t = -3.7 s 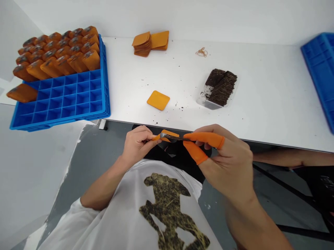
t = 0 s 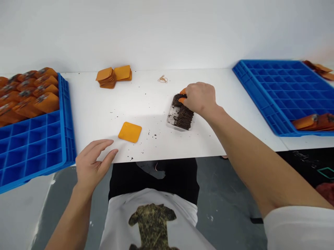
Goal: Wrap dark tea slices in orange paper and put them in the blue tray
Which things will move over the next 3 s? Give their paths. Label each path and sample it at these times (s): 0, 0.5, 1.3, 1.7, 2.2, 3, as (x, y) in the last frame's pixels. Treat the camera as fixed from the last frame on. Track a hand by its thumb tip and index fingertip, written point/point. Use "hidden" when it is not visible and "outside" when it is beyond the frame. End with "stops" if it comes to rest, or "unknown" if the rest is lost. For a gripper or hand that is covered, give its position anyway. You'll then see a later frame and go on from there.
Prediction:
orange paper pouch: (130, 132) (130, 132) (123, 128) (131, 154) (130, 175) (135, 176)
dark tea slice: hidden (183, 95) (212, 101) (159, 170) (151, 189) (137, 183)
left hand: (114, 150)/(113, 143) (131, 136)/(122, 128) (124, 132)/(120, 132) (142, 160)/(141, 152) (129, 177)/(126, 181) (131, 176)/(130, 179)
right hand: (181, 99)/(181, 98) (184, 98)/(187, 95) (210, 102)/(219, 103) (167, 167)/(163, 160) (158, 185)/(160, 175) (153, 183)/(155, 204)

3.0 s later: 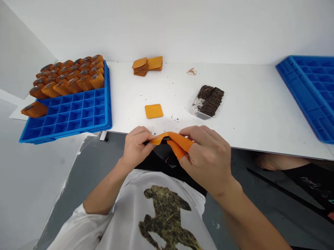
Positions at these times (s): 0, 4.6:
orange paper pouch: (163, 138) (28, 110)
left hand: (159, 138)/(156, 141) (52, 108)/(34, 92)
right hand: (180, 140)/(179, 155) (195, 125)/(196, 123)

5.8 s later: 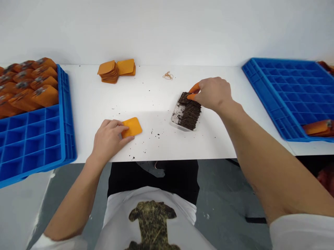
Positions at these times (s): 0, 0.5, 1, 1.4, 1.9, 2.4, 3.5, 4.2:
orange paper pouch: (131, 127) (131, 126) (131, 123) (131, 128) (129, 128) (131, 130) (147, 94) (148, 94)
dark tea slice: hidden (187, 96) (188, 92) (195, 91) (187, 98) (179, 101) (168, 85) (159, 91)
left hand: (132, 135)/(127, 130) (132, 134)/(131, 133) (131, 130)/(129, 133) (131, 136)/(130, 135) (128, 136)/(121, 120) (124, 131)/(121, 131) (149, 102)/(140, 108) (151, 99)/(146, 105)
right hand: (190, 96)/(189, 95) (193, 97)/(191, 95) (195, 92)/(196, 90) (202, 94)/(204, 90) (195, 100)/(198, 96) (186, 102)/(191, 98) (173, 84)/(178, 82) (170, 91)/(168, 92)

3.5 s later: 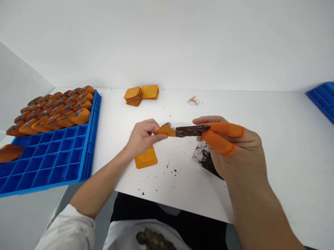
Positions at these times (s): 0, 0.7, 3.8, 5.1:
orange paper pouch: (166, 130) (166, 132) (9, 161) (9, 161)
dark tea slice: (191, 131) (180, 131) hidden hidden
left hand: (167, 135)/(157, 140) (170, 133)/(164, 138) (75, 192)/(73, 186) (145, 160)/(141, 149)
right hand: (199, 130)/(205, 131) (194, 133)/(191, 136) (239, 135)/(235, 128) (225, 129)/(232, 125)

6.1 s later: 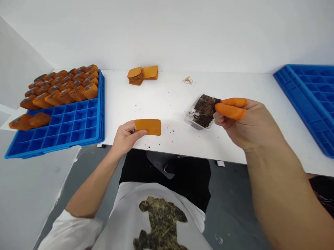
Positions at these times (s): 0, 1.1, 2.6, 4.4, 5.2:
orange paper pouch: (148, 126) (149, 130) (154, 131) (184, 163) (185, 177)
dark tea slice: (207, 105) (190, 113) (157, 131) hidden hidden
left hand: (147, 130)/(145, 131) (152, 134)/(144, 139) (152, 130)/(144, 139) (140, 176)/(143, 175) (139, 165)/(140, 162)
right hand: (208, 108)/(222, 106) (195, 114)/(204, 111) (177, 131)/(178, 143) (203, 171)/(199, 170) (202, 185)/(199, 186)

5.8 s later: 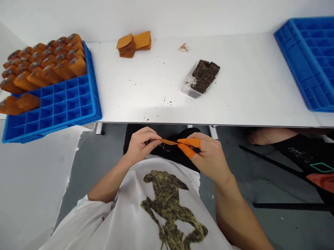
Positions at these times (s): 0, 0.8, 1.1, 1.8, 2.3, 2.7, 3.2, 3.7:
orange paper pouch: (168, 142) (92, 121) (24, 105) (33, 104) (31, 103) (31, 105) (31, 102) (31, 102)
left hand: (161, 139)/(162, 140) (79, 120)/(90, 121) (6, 104)/(17, 101) (23, 104)/(28, 103) (18, 106)/(26, 105) (20, 106)/(14, 98) (42, 103)/(23, 92) (42, 103)/(21, 93)
right hand: (181, 142)/(176, 142) (152, 143)/(155, 142) (156, 144)/(157, 143) (166, 144)/(168, 143) (168, 144)/(168, 141) (168, 144)/(170, 143) (172, 144)/(171, 142) (173, 144)/(171, 139)

